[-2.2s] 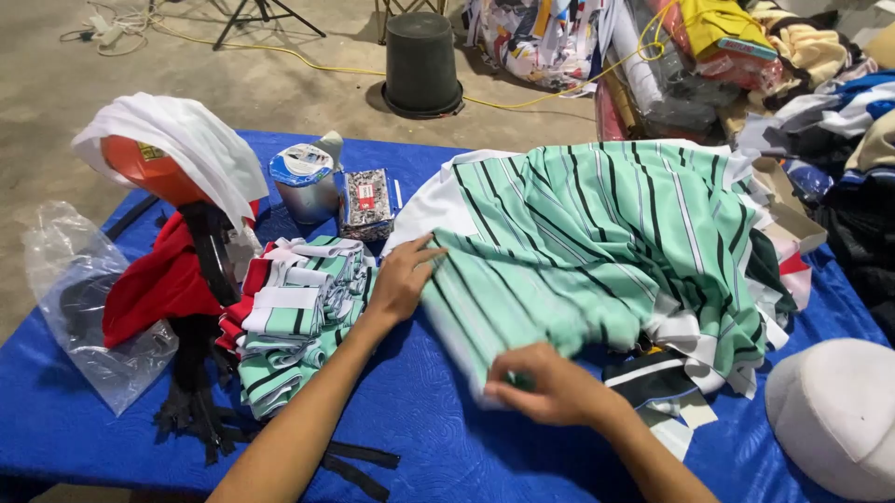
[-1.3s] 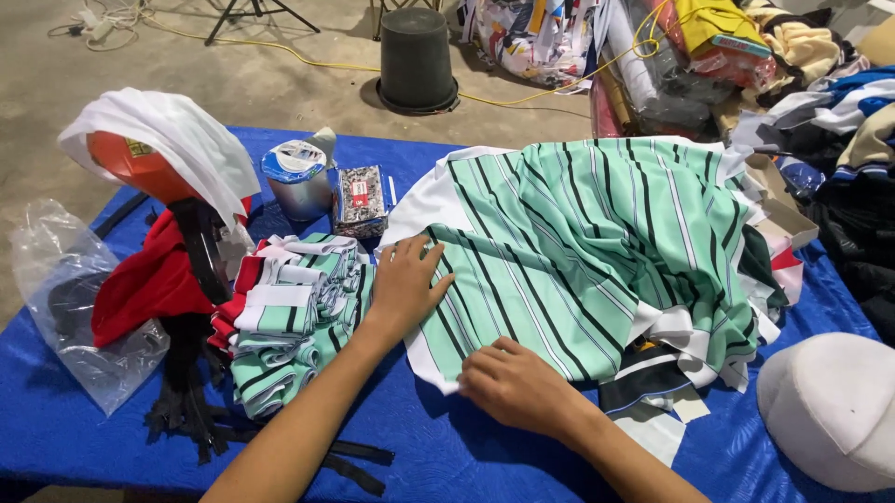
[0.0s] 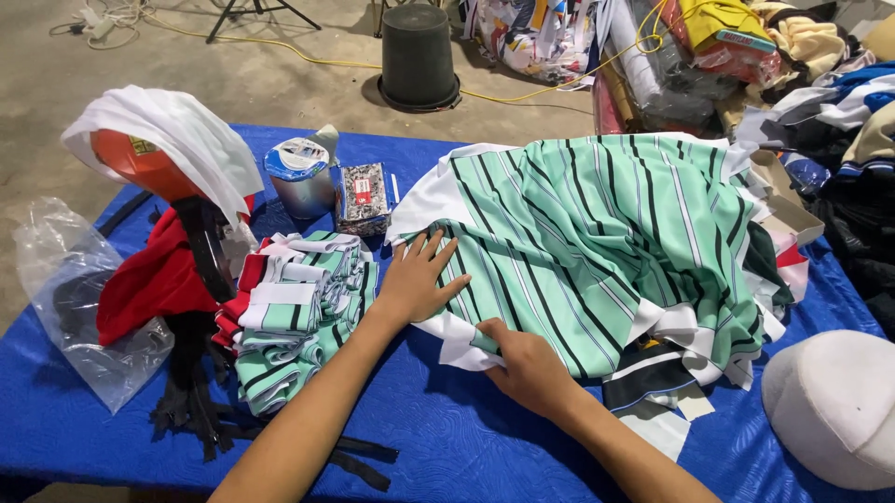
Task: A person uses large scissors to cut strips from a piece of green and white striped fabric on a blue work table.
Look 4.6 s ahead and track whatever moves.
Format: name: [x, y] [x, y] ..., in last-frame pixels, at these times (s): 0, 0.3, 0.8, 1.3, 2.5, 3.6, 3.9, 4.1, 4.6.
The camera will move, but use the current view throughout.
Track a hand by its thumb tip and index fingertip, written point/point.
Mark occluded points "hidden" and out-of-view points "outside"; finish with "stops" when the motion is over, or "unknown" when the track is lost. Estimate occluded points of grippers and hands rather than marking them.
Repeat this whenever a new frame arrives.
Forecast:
green striped fabric with white border: [590, 246] [588, 248] [590, 250] [592, 241] [597, 228] [600, 222] [598, 227] [596, 224] [597, 215]
left hand: [468, 278]/[455, 239] [468, 276]/[456, 237] [473, 281]/[458, 249] [502, 255]/[484, 218] [501, 344]/[499, 291] [498, 324]/[497, 272] [498, 323]/[495, 273] stops
right hand: [482, 361]/[483, 336] [459, 401]/[443, 381] [462, 382]/[464, 362] [478, 356]/[483, 305] [527, 302]/[524, 274] [585, 321]/[604, 318] [538, 325]/[554, 308] [571, 308]/[581, 280] [612, 271]/[625, 255]

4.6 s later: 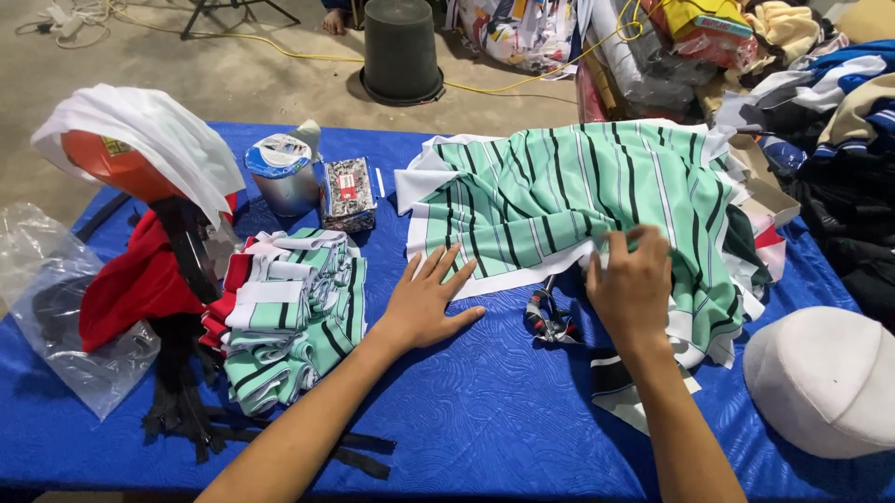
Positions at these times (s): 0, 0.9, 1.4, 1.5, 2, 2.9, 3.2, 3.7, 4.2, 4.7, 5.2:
green striped fabric with white border: [580, 203] [578, 208] [587, 207] [587, 205] [589, 209] [575, 227] [575, 230] [576, 225] [577, 244] [571, 234] [595, 218]
large scissors with cloth-wrapped handles: [548, 296] [575, 295] [569, 285] [564, 285] [547, 282] [519, 326] [541, 329] [524, 315] [504, 325] [448, 280] [453, 287]
left hand: [485, 312]/[476, 264] [485, 309]/[473, 259] [487, 309]/[473, 261] [486, 309]/[472, 261] [489, 310]/[483, 253] [467, 287]/[458, 261] [461, 283]/[446, 254] [463, 246]/[461, 234] [531, 337]/[513, 297] [438, 243]/[473, 265] [340, 167]/[412, 219]
right hand: [596, 257]/[608, 241] [576, 311]/[582, 330] [595, 265]/[562, 322] [591, 269]/[554, 321] [587, 263]/[525, 310] [517, 327]/[514, 372] [556, 350]/[553, 370] [595, 302]/[507, 364] [510, 301]/[450, 342] [523, 300]/[530, 244] [610, 264]/[616, 268]

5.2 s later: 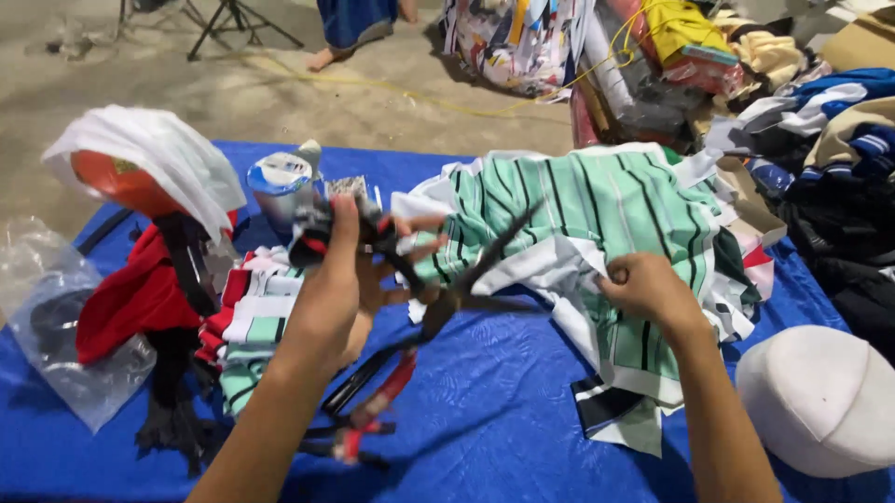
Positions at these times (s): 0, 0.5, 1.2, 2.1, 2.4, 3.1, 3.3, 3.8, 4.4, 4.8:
green striped fabric with white border: [587, 235] [586, 236] [586, 236] [589, 231] [580, 237] [581, 246] [579, 249] [573, 244] stops
large scissors with cloth-wrapped handles: [445, 305] [487, 246] [507, 251] [548, 245] [580, 237] [564, 232] [565, 236] [579, 247] [596, 241] [582, 253]
left hand: [338, 189]/[407, 238] [449, 187]/[480, 197] [569, 309]/[546, 255] [473, 314]/[460, 277] [453, 298]/[457, 286] [493, 362]/[490, 299] [509, 390]/[503, 319] [475, 345]/[461, 274] [507, 402]/[495, 336] [472, 249]/[447, 232]
right hand: [603, 280]/[609, 284] [487, 305]/[504, 285] [571, 278]/[502, 277] [568, 295]/[532, 299] [596, 300]/[544, 282] [587, 283]/[526, 276] [575, 276]/[520, 269] [553, 290]/[530, 281] [543, 293]/[534, 264] [537, 282]/[530, 270]

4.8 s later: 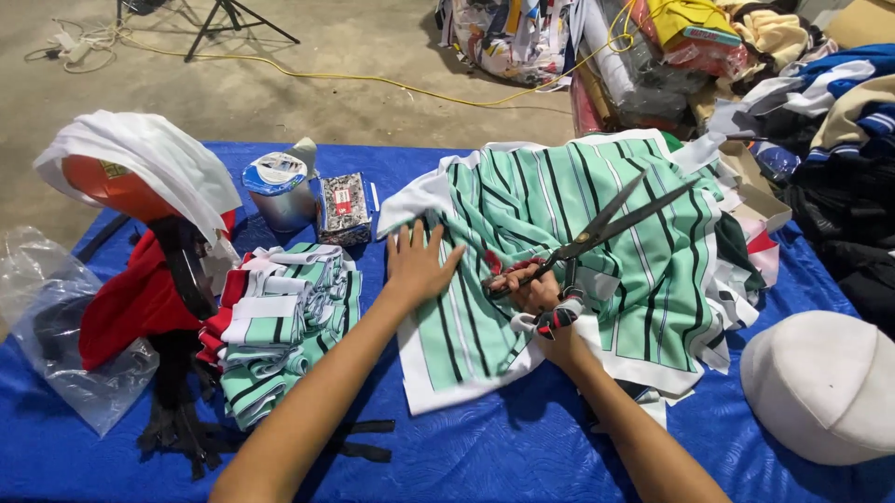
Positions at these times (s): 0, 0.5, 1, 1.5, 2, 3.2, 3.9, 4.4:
large scissors with cloth-wrapped handles: [576, 247] [582, 284] [585, 268] [618, 252] [588, 245] [592, 241] [597, 238] [547, 251]
left hand: [463, 246]/[439, 230] [457, 207]/[429, 194] [460, 279]/[445, 263] [443, 397]/[433, 306] [500, 304]/[476, 257] [509, 261]/[488, 227] [455, 316]/[426, 272] [438, 318]/[407, 311]
right hand: [532, 278]/[524, 266] [523, 323]/[521, 307] [535, 309]/[526, 292] [568, 286]/[564, 291] [553, 283]/[542, 276] [559, 285]/[547, 274] [574, 272]/[554, 273] [579, 278]/[537, 300]

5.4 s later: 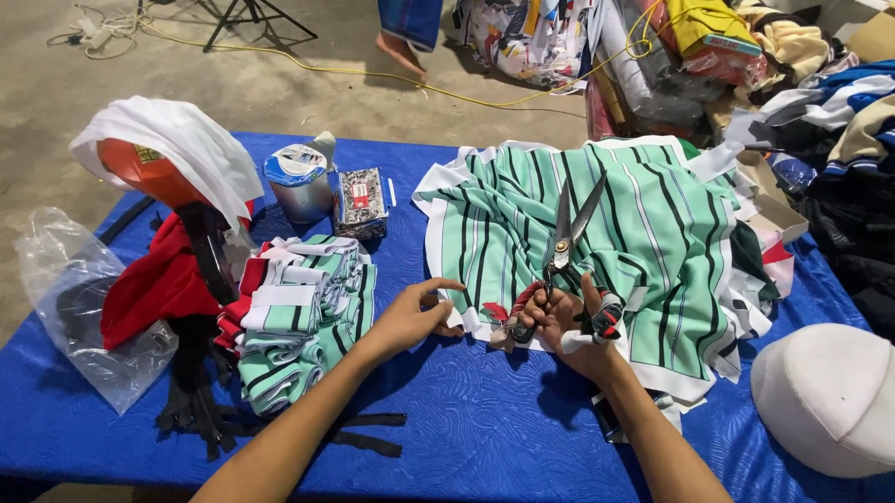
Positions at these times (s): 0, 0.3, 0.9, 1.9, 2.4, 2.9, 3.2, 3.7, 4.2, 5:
green striped fabric with white border: [582, 240] [582, 241] [580, 240] [583, 243] [583, 244] [586, 239] [602, 234] [607, 237] [582, 239] [579, 237]
large scissors with cloth-wrapped handles: [561, 254] [560, 251] [589, 246] [568, 258] [565, 257] [563, 256] [545, 292] [526, 312] [499, 325] [508, 329]
left hand: [450, 303]/[461, 287] [459, 321]/[463, 301] [452, 308]/[453, 299] [447, 332]/[460, 297] [449, 317]/[456, 288] [462, 268]/[463, 248] [503, 192]/[495, 183] [497, 214]/[487, 193] [459, 272]/[456, 256] [458, 282]/[444, 240]
right hand: [590, 272]/[538, 296] [585, 275]/[534, 298] [605, 329]/[569, 294] [607, 265]/[548, 296] [606, 268]/[548, 297] [615, 266]/[546, 307] [611, 299]/[553, 363] [579, 326]/[529, 388] [529, 335]/[516, 399] [535, 356]/[538, 404]

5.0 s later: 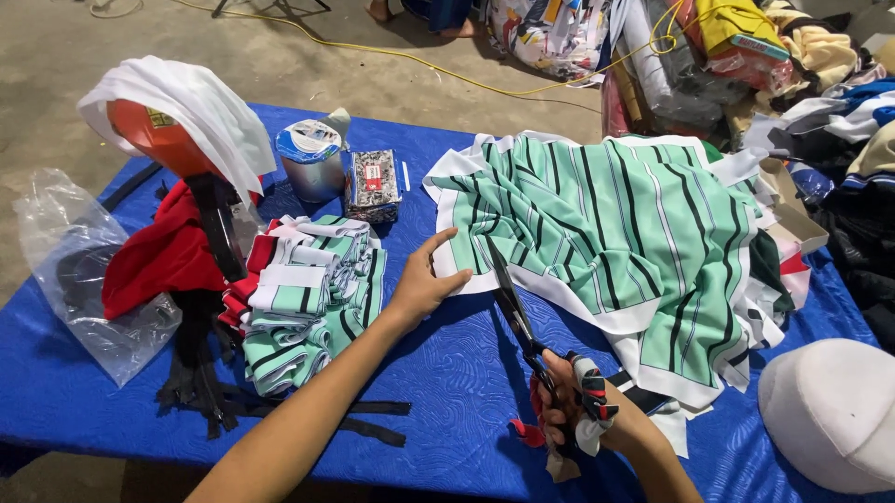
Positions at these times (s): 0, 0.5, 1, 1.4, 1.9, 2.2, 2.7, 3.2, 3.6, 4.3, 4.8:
right hand: [546, 353]/[546, 402] [538, 354]/[548, 402] [538, 355]/[547, 403] [539, 354]/[542, 405] [537, 355]/[539, 410] [534, 352]/[536, 409] [531, 353]/[539, 401] [530, 356]/[537, 400] [530, 353]/[539, 401] [518, 356]/[536, 403] [523, 352]/[533, 398]

